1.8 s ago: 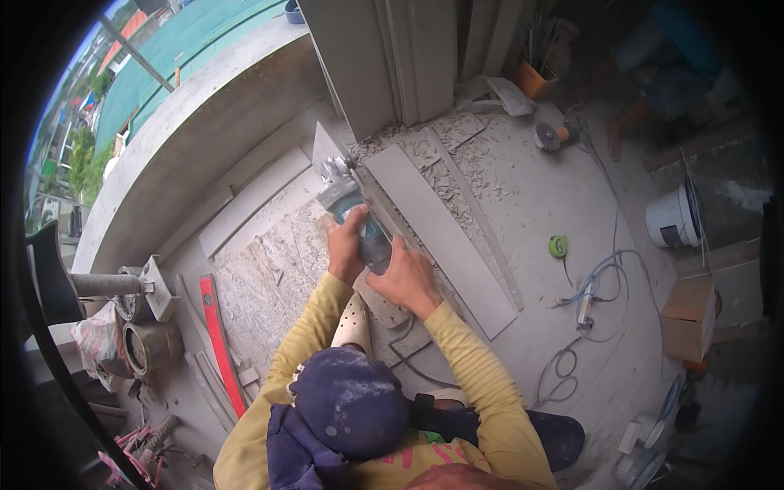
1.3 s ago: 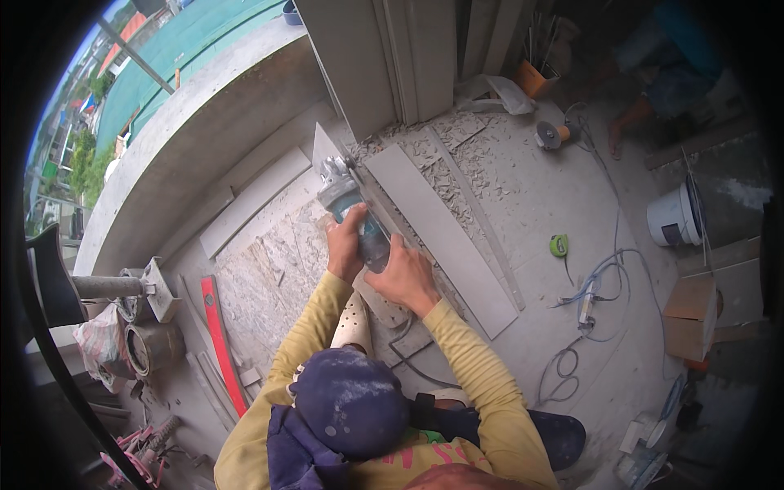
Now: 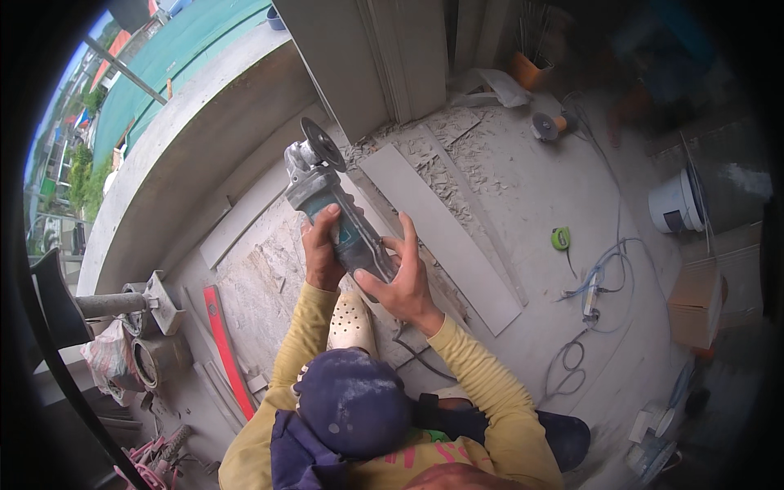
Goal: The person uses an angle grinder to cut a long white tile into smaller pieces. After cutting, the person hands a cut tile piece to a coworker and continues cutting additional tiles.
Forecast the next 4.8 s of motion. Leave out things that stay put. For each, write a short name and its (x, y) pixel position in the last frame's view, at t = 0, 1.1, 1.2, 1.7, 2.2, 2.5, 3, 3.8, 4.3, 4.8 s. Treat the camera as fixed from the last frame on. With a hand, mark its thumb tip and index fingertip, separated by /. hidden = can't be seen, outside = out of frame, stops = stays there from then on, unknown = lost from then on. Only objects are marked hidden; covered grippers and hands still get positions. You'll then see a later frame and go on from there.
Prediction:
teal angle grinder: (334, 213) (338, 298) (340, 285) (359, 245) (351, 227) stops
left hand: (329, 205)/(343, 196) (325, 287)/(336, 270) (336, 277)/(340, 263) (365, 238)/(367, 231) (356, 219)/(360, 213) (357, 220)/(363, 212) (360, 221)/(364, 216) (358, 220)/(366, 213) (360, 222)/(367, 215) (354, 218)/(363, 213)
right hand: (358, 273)/(398, 214) (384, 368)/(393, 294) (386, 351)/(402, 293) (383, 305)/(405, 272) (374, 285)/(395, 257) stops

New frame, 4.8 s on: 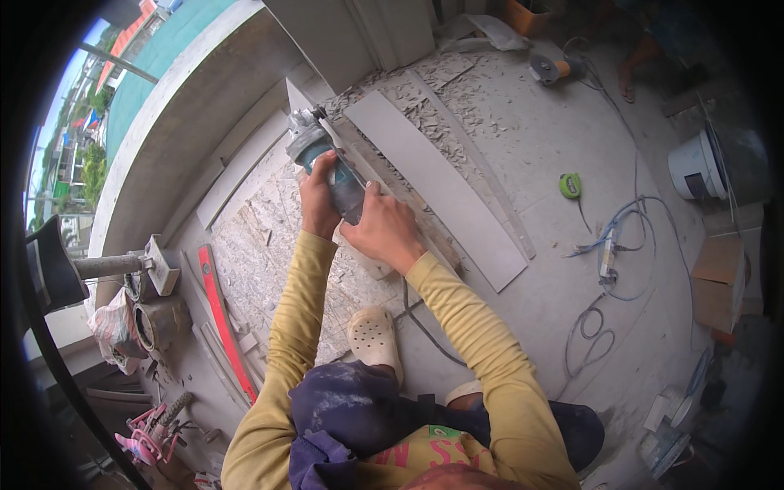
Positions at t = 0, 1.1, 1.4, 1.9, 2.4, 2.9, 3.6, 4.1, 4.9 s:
teal angle grinder: (325, 163) (339, 180) (341, 183) (338, 177) (327, 165) (328, 165) (334, 173) (333, 172) (340, 180)
left hand: (326, 154)/(340, 151) (345, 170)/(353, 165) (344, 171)/(356, 166) (341, 167)/(353, 162) (330, 156)/(343, 153) (329, 154)/(343, 151) (338, 162)/(350, 160) (341, 161)/(344, 159) (344, 169)/(355, 166)
right hand: (348, 224)/(373, 197) (362, 241)/(387, 211) unknown

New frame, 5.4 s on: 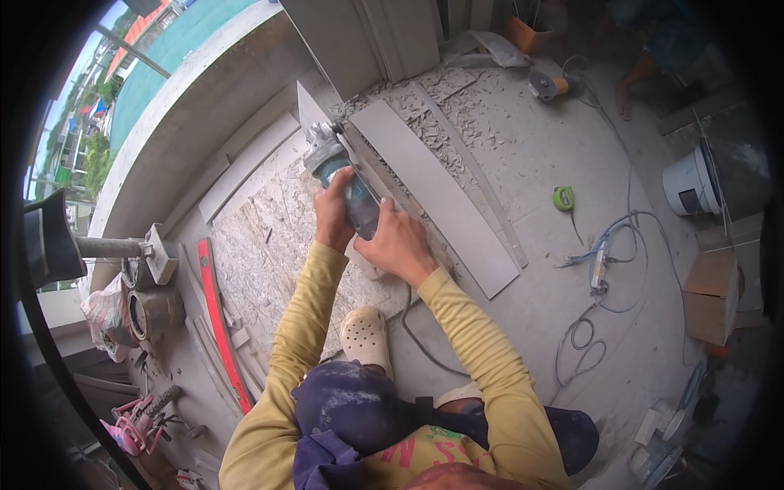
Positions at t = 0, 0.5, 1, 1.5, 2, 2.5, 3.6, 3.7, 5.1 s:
teal angle grinder: (342, 179) (345, 183) (347, 189) (352, 194) (355, 199) (346, 185) (351, 195) stops
left hand: (345, 170)/(355, 166) (348, 173)/(357, 169) (351, 178)/(359, 172) (355, 184)/(363, 176) (359, 189)/(367, 182) (349, 176)/(361, 174) (353, 183)/(363, 181) stops
right hand: (361, 238)/(385, 211) (364, 243)/(389, 215) (368, 248)/(392, 219) (372, 254)/(396, 225) (375, 260)/(400, 229) (367, 246)/(391, 220) (373, 256)/(396, 227) stops

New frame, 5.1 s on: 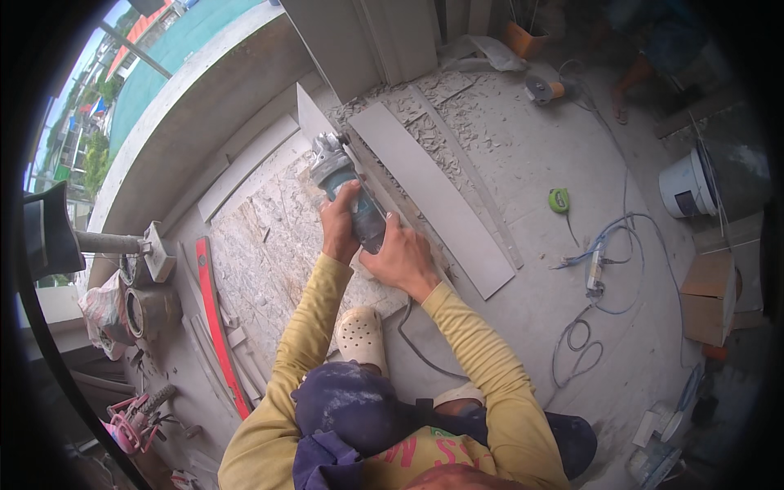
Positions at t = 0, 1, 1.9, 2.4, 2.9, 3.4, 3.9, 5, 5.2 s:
teal angle grinder: (348, 192) (356, 202) (361, 210) (355, 200) (350, 193) (351, 195) (357, 202) (362, 208) (363, 211)
left hand: (352, 183)/(360, 177) (360, 193)/(367, 186) (365, 202)/(372, 193) (358, 190)/(367, 186) (354, 183)/(364, 181) (354, 184)/(364, 182) (360, 193)/(369, 188) (366, 200)/(372, 193) (367, 202)/(374, 194)
right hand: (366, 253)/(390, 221) (375, 263)/(399, 235) (381, 273)/(405, 241) (375, 262)/(398, 234) (369, 255)/(394, 226) (372, 256)/(396, 227) (378, 265)/(401, 235) (383, 270)/(406, 241) (383, 272)/(407, 244)

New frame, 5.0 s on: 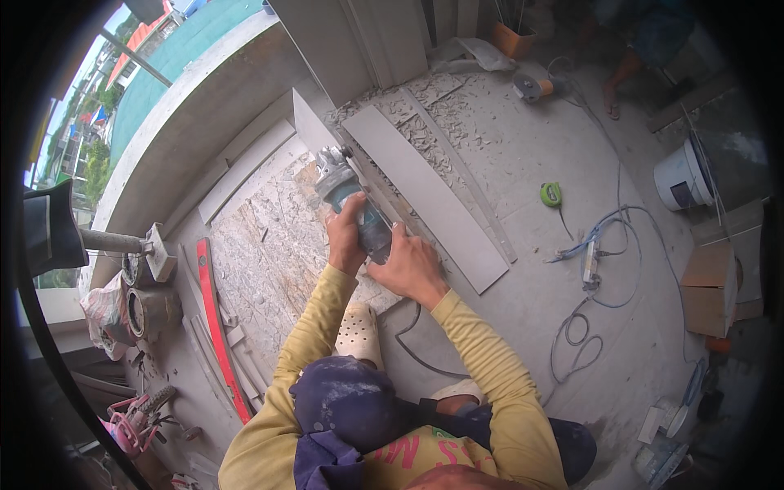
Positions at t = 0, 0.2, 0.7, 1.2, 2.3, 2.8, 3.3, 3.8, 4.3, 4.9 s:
teal angle grinder: (354, 203) (356, 206) (359, 213) (363, 218) (348, 198) (354, 205) (353, 203) (354, 206) (359, 212) (364, 220)
left hand: (357, 195)/(364, 189) (358, 197)/(366, 190) (365, 204)/(369, 197) (367, 208)/(373, 201) (352, 189)/(362, 186) (357, 197)/(365, 192) (356, 195)/(365, 191) (358, 196)/(366, 192) (363, 204)/(371, 198) (372, 211)/(372, 204)
right hand: (375, 263)/(397, 235) (375, 265)/(398, 238) (377, 271)/(402, 243) (384, 279)/(407, 244) (368, 257)/(392, 229) (373, 266)/(397, 236) (374, 265)/(398, 236) (375, 266)/(398, 235) (377, 272)/(403, 244) (384, 281)/(409, 243)

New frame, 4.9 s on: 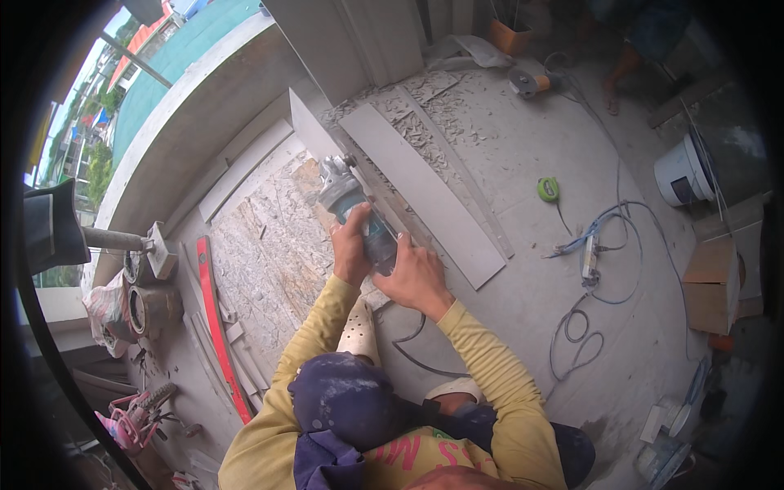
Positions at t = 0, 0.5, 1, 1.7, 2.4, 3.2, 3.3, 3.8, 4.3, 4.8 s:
right hand: (379, 275)/(403, 238) (383, 279)/(406, 250) (389, 287)/(410, 256) (373, 267)/(397, 237) (374, 267)/(398, 237) (373, 266)/(398, 237) (373, 266)/(398, 237) (377, 271)/(401, 241) stops

